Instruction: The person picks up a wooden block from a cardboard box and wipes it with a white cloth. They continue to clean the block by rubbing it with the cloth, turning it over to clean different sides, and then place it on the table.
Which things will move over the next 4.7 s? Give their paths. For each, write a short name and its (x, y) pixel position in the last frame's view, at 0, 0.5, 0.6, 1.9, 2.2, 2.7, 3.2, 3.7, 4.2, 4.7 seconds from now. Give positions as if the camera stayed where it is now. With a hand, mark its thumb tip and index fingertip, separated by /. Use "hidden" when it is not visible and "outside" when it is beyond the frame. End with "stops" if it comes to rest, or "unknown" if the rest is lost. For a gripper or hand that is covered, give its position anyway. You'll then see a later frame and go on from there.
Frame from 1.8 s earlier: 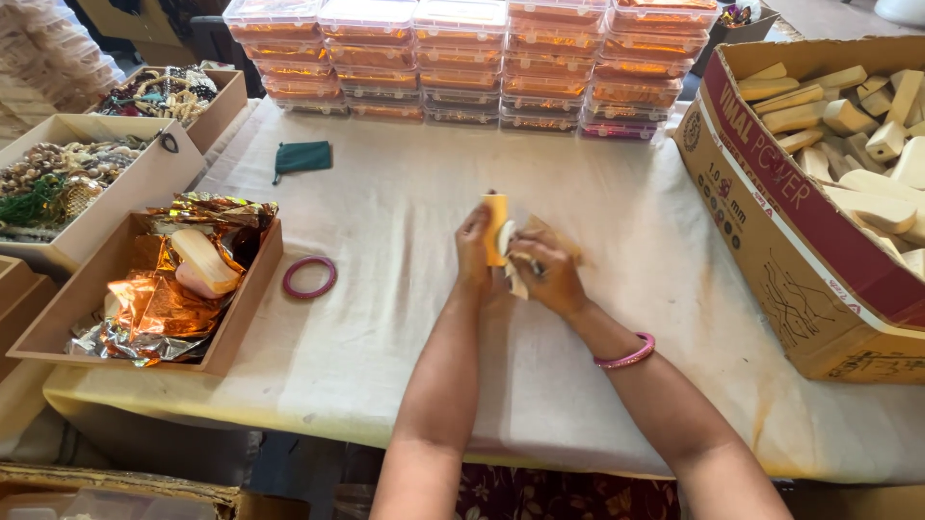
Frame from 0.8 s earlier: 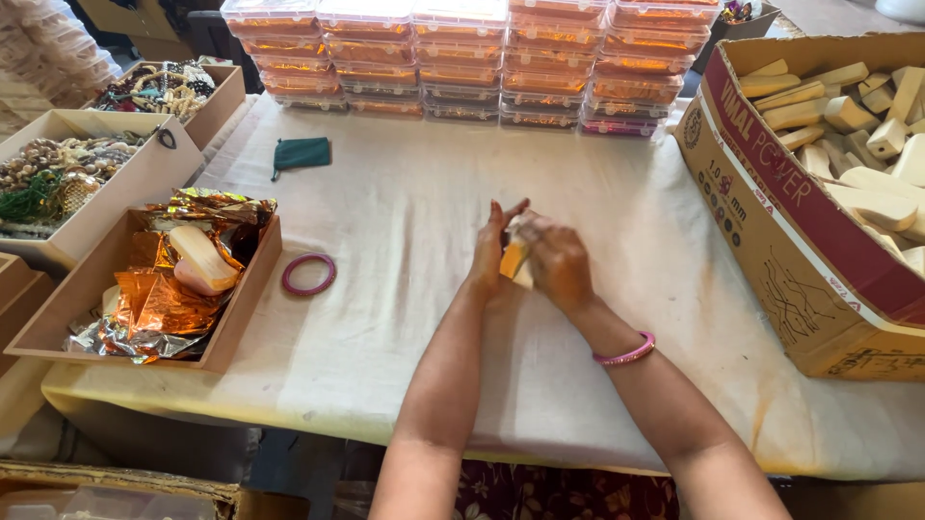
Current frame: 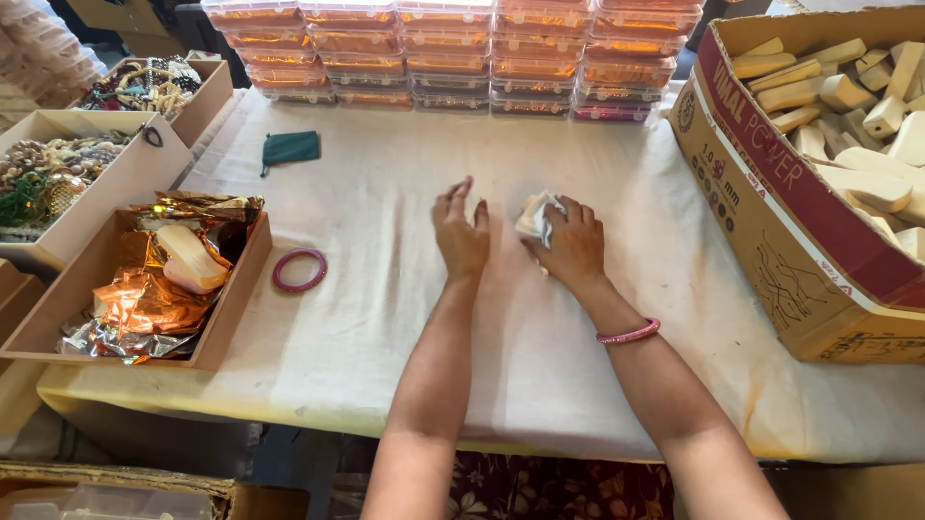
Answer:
white wiping cloth: (541, 217) (510, 222) (507, 224) (505, 227) (486, 255) (490, 241) (532, 230) (535, 200) (532, 204) (489, 238)
pale wooden block: (529, 215) (490, 206) (485, 203) (500, 248) (494, 212) (504, 207) (513, 228) (518, 238) (514, 243) (487, 204)
left hand: (482, 202)/(467, 180) (492, 201)/(487, 185) (487, 199)/(483, 182) (473, 195)/(513, 190) (449, 200)/(492, 187) (456, 199)/(500, 188) (501, 203)/(508, 188) (506, 202)/(523, 191) (504, 204)/(524, 199) (473, 196)/(480, 177)
right hand: (533, 239)/(545, 208) (516, 230)/(520, 216) (514, 235)/(517, 220) (525, 240)/(515, 223) (509, 267)/(498, 253) (516, 262)/(500, 241) (535, 233)/(530, 204) (535, 231)/(527, 206) (532, 232)/(524, 210) (500, 264)/(486, 249)

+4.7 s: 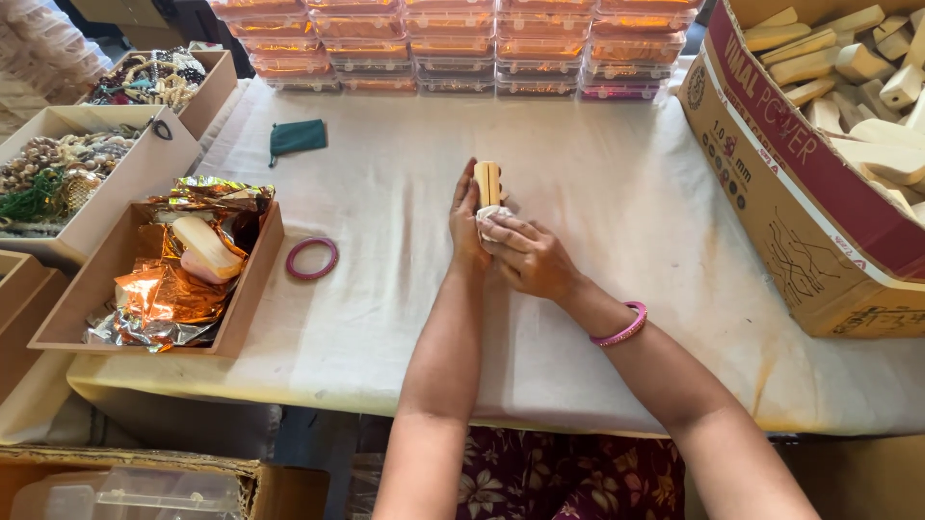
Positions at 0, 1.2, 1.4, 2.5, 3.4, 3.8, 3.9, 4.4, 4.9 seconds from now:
white wiping cloth: (491, 221) (507, 188) (493, 214) (533, 186) (516, 258) (493, 226) (493, 226) (483, 227) (498, 220)
pale wooden block: (488, 188) (505, 226) (502, 187) (526, 212) (497, 199) (476, 187) (493, 187) (489, 189) (498, 189)
left hand: (474, 181)/(481, 161) (495, 186)/(506, 167) (471, 177)/(509, 179) (529, 224)/(531, 197) (495, 184)/(491, 167) (478, 186)/(476, 165) (481, 189)/(482, 166) (468, 186)/(493, 172) (474, 184)/(512, 180)
right hand: (503, 247)/(488, 233) (517, 231)/(509, 205) (506, 240)/(495, 229) (549, 210)/(532, 192) (518, 228)/(516, 207) (504, 242)/(490, 226) (507, 239)/(491, 225) (506, 247)/(484, 230) (512, 244)/(495, 226)

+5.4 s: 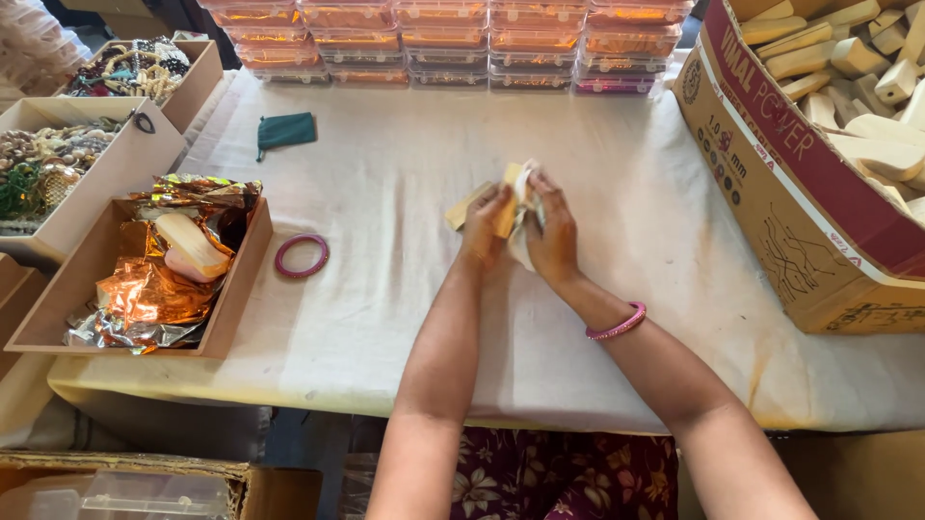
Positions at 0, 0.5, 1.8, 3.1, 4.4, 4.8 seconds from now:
white wiping cloth: (526, 209) (545, 213) (533, 174) (567, 201) (550, 197) (552, 216)
pale wooden block: (468, 207) (468, 207) (499, 222) (532, 209) (524, 209) (531, 188)
pale wooden block: (507, 201) (528, 200) hidden (550, 223) (531, 215) (540, 188)
left hand: (507, 187)/(516, 182) (517, 188)/(528, 184) (506, 186)/(519, 179) (543, 232)/(526, 205) (530, 229)/(522, 197) (533, 202)/(525, 179)
right hand: (531, 214)/(528, 179) (554, 201)/(558, 171) (536, 203)/(528, 181) (577, 194)/(570, 184) (548, 211)/(544, 197) (551, 194)/(559, 165)

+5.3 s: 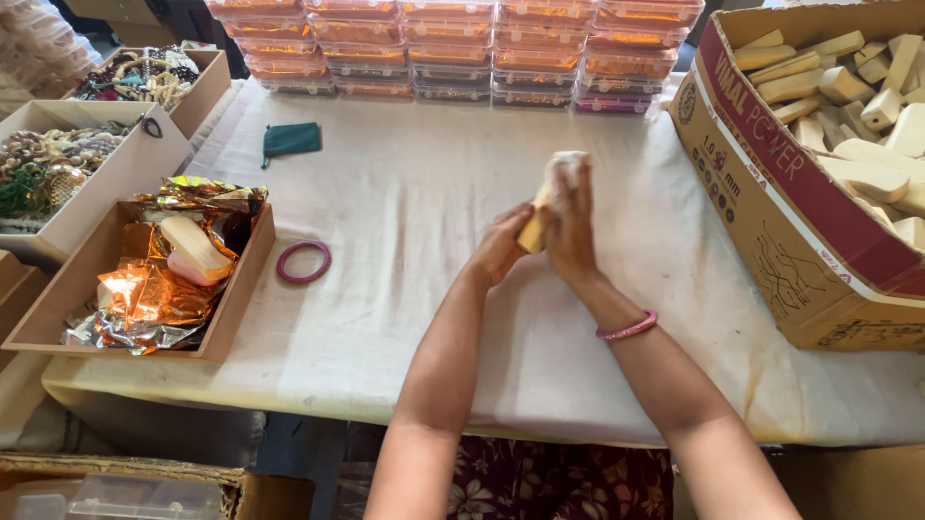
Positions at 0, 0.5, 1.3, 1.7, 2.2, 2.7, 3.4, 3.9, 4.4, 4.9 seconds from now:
white wiping cloth: (561, 172) (498, 203) (563, 190) (566, 226) (495, 221) (513, 182) (549, 233) (553, 229) (562, 233) (509, 200)
pale wooden block: (533, 227) (500, 176) (542, 216) (546, 224) (494, 186) (504, 220) (538, 217) (552, 216) (561, 218) (508, 176)
pale wooden block: (539, 234) (514, 176) (539, 210) (551, 227) (509, 187) hidden hidden hidden (567, 221) (523, 176)
left hand: (524, 204)/(541, 197) (487, 194)/(513, 189) (547, 224)/(548, 199) (551, 230)/(553, 205) (484, 193)/(484, 177) (501, 199)/(503, 174) (545, 224)/(549, 199) (552, 224)/(549, 199) (556, 227)/(559, 204) (499, 195)/(513, 181)
right hand: (535, 210)/(548, 172) (493, 250)/(487, 216) (552, 199)/(553, 183) (555, 199)/(556, 190) (492, 253)/(491, 220) (503, 229)/(515, 184) (549, 198)/(548, 186) (568, 191)/(552, 189) (565, 199)/(557, 186) (493, 245)/(490, 203)

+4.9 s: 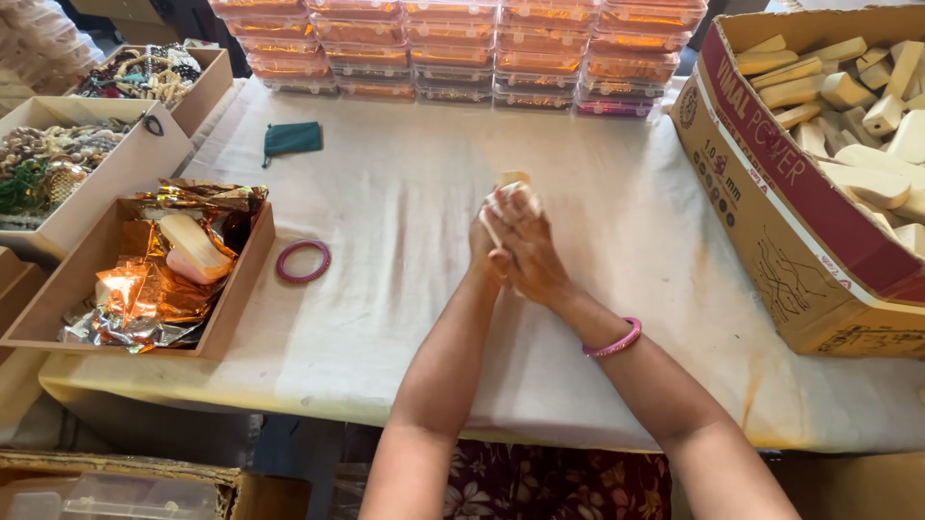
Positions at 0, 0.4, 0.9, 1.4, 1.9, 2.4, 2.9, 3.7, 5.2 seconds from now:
white wiping cloth: (509, 205) (526, 190) (551, 188) (528, 242) (560, 234) (554, 223) (549, 213) hidden (542, 239)
pale wooden block: (507, 181) (520, 190) (537, 202) (497, 205) (529, 221) (521, 236) (520, 233) (520, 232) (537, 207)
pale wooden block: (522, 181) (518, 187) (513, 196) (508, 205) (537, 225) hidden hidden hidden hidden
left hand: (498, 200)/(512, 186) (515, 210)/(528, 195) (525, 209)/(533, 189) (486, 199)/(475, 176) (534, 224)/(519, 194) (530, 246)/(511, 193) (528, 253)/(503, 181) (526, 250)/(503, 183) (531, 221)/(527, 200)
right hand: (493, 249)/(490, 207) (512, 236)/(521, 195) (527, 217)/(549, 176) (512, 234)/(515, 202) (545, 236)/(537, 206) (529, 225)/(529, 202) (528, 225)/(520, 215) (535, 223)/(533, 210) (550, 205)/(553, 191)

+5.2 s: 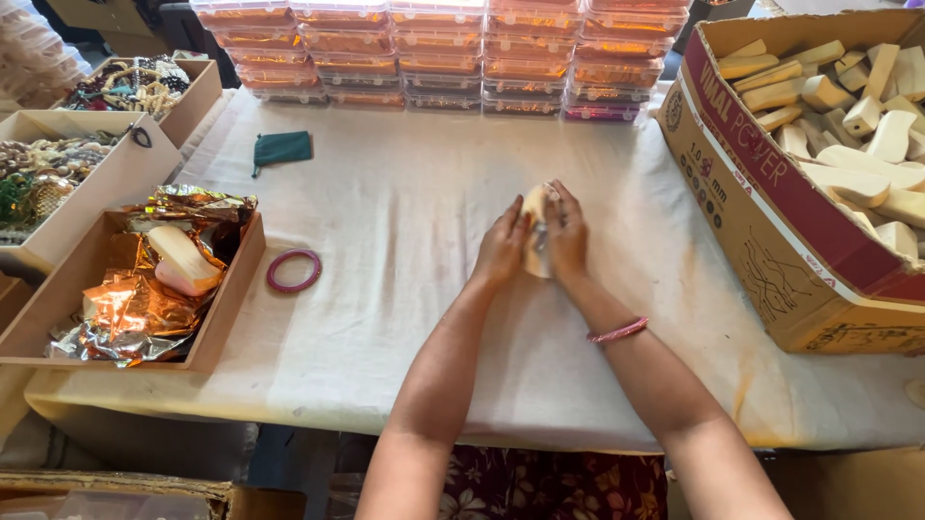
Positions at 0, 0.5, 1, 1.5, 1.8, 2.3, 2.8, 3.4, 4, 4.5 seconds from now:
white wiping cloth: (538, 238) (576, 189) (512, 207) (557, 186) (560, 242) (502, 192) (552, 240) (553, 173) (554, 242) (495, 195)
pale wooden block: (532, 207) (552, 247) (502, 182) (539, 201) (563, 214) (505, 177) (529, 221) (532, 255) (549, 231) hidden
pale wooden block: hidden (557, 250) (514, 182) (547, 205) (569, 220) (518, 179) (541, 229) (538, 259) (555, 235) hidden
left hand: (527, 220)/(522, 199) (551, 227)/(560, 211) (499, 202)/(503, 183) (552, 228)/(550, 201) (552, 227)/(553, 203) (487, 207)/(513, 193) (536, 220)/(512, 187) (533, 215)/(538, 199) (554, 247)/(549, 210) (481, 194)/(501, 183)
right hand: (545, 204)/(548, 190) (585, 193)/(574, 180) (514, 229)/(518, 200) (557, 195)/(551, 193) (591, 182)/(556, 189) (485, 242)/(485, 207) (561, 198)/(555, 193) (541, 208)/(526, 205) (561, 197)/(545, 196) (492, 241)/(501, 195)

